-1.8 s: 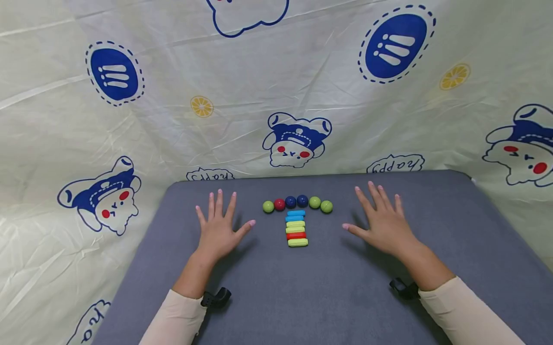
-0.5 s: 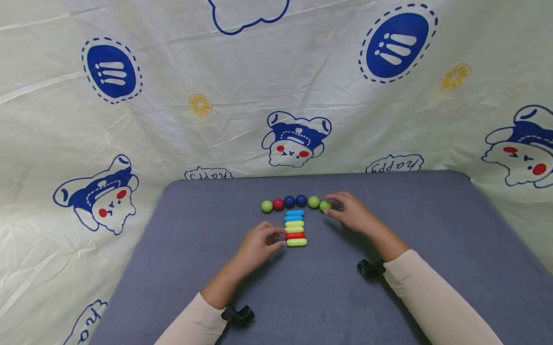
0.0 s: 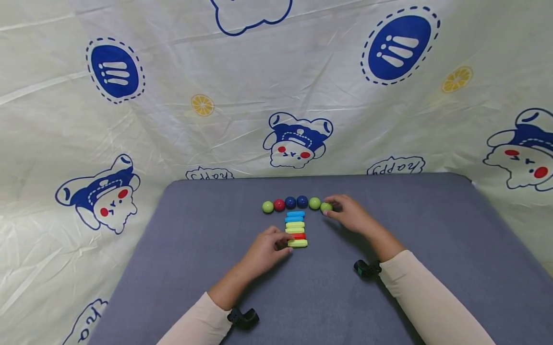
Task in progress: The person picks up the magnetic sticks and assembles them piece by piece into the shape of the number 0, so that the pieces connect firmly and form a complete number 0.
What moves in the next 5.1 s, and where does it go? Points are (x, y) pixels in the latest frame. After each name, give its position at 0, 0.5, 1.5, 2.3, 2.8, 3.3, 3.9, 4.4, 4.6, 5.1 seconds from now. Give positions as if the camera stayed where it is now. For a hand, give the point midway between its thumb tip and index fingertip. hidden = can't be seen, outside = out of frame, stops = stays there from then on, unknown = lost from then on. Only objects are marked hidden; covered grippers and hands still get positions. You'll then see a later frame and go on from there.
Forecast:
green magnetic ball: (326, 208) (328, 218) (319, 241) (317, 245) stops
left hand: (302, 243) (304, 247) (304, 247) (305, 246) (304, 246) (304, 245) (284, 219) (274, 207) (276, 206) (280, 204)
right hand: (333, 206) (334, 215) (327, 238) stops

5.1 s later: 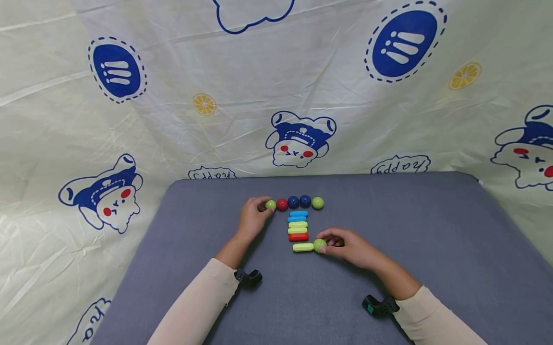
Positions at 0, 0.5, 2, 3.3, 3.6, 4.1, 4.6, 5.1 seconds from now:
green magnetic ball: (270, 206) (271, 211) (285, 246) stops
left hand: (282, 203) (282, 209) (295, 243) (295, 240) (296, 234) (305, 234) stops

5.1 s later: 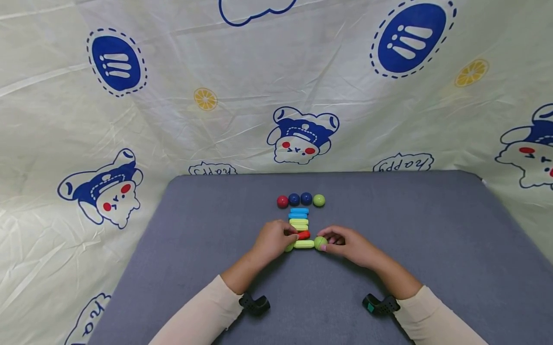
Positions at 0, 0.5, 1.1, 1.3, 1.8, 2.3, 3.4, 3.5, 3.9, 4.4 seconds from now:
red magnetic stick: (302, 236) (302, 236) (288, 231) (280, 233) (269, 248) (275, 254) (286, 260) stops
left hand: (307, 235) (308, 234) (295, 227) (287, 229) (276, 243) (284, 248) (298, 240) (298, 240) (298, 240) (292, 230)

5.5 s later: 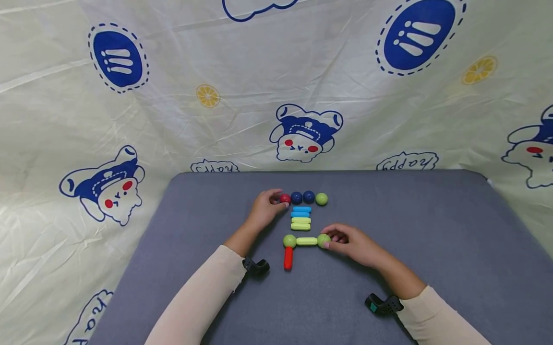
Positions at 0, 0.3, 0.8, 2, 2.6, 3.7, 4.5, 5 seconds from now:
red magnetic ball: (285, 199) (284, 199) (279, 206) (274, 263) (282, 276) (289, 277) stops
left hand: (295, 197) (296, 199) (291, 207) (286, 262) (292, 274) (297, 274) (296, 263) (300, 229)

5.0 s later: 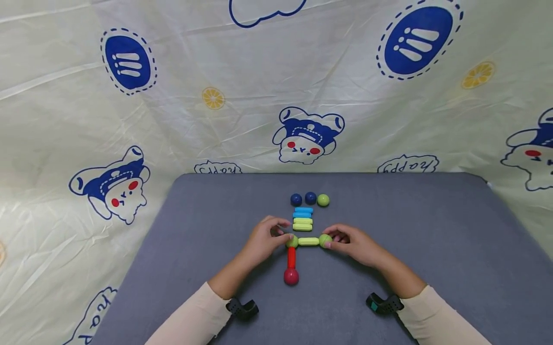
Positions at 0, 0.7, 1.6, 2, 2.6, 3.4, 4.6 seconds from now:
yellow-green magnetic stick: (308, 241) (308, 241) (308, 241) (309, 238) (308, 231) stops
green magnetic ball: (292, 241) (292, 241) (292, 241) (291, 238) (292, 231) stops
red magnetic stick: (291, 259) (291, 259) (291, 259) (291, 255) (291, 247) stops
red magnetic ball: (291, 277) (291, 277) (291, 277) (290, 273) (290, 264) stops
yellow-green magnetic stick: (302, 227) (304, 228) (295, 218) (287, 219) (282, 243) (287, 280) (290, 281)
left hand: (302, 230) (311, 226) (302, 219) (296, 220) (293, 245) (298, 282) (300, 281)
right hand: (333, 238) (333, 238) (333, 238) (332, 234) (331, 228) stops

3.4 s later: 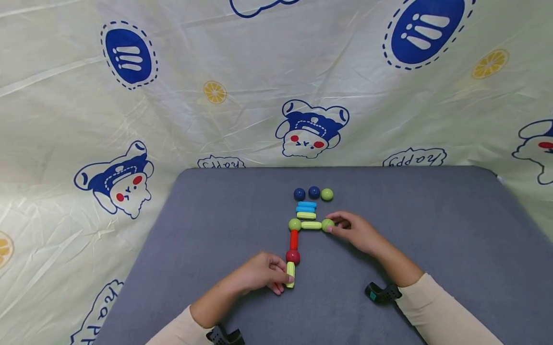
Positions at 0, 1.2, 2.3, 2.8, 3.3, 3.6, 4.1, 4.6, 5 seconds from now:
green magnetic ball: (327, 195) (327, 195) (327, 195) (327, 195) (327, 195) (326, 195) (327, 192) (322, 209) (312, 243)
left hand: (301, 277) (303, 276) (305, 253) stops
right hand: (335, 222) (335, 223) (336, 218) (340, 199) (335, 190) (333, 193) (334, 190) (329, 207) (320, 243)

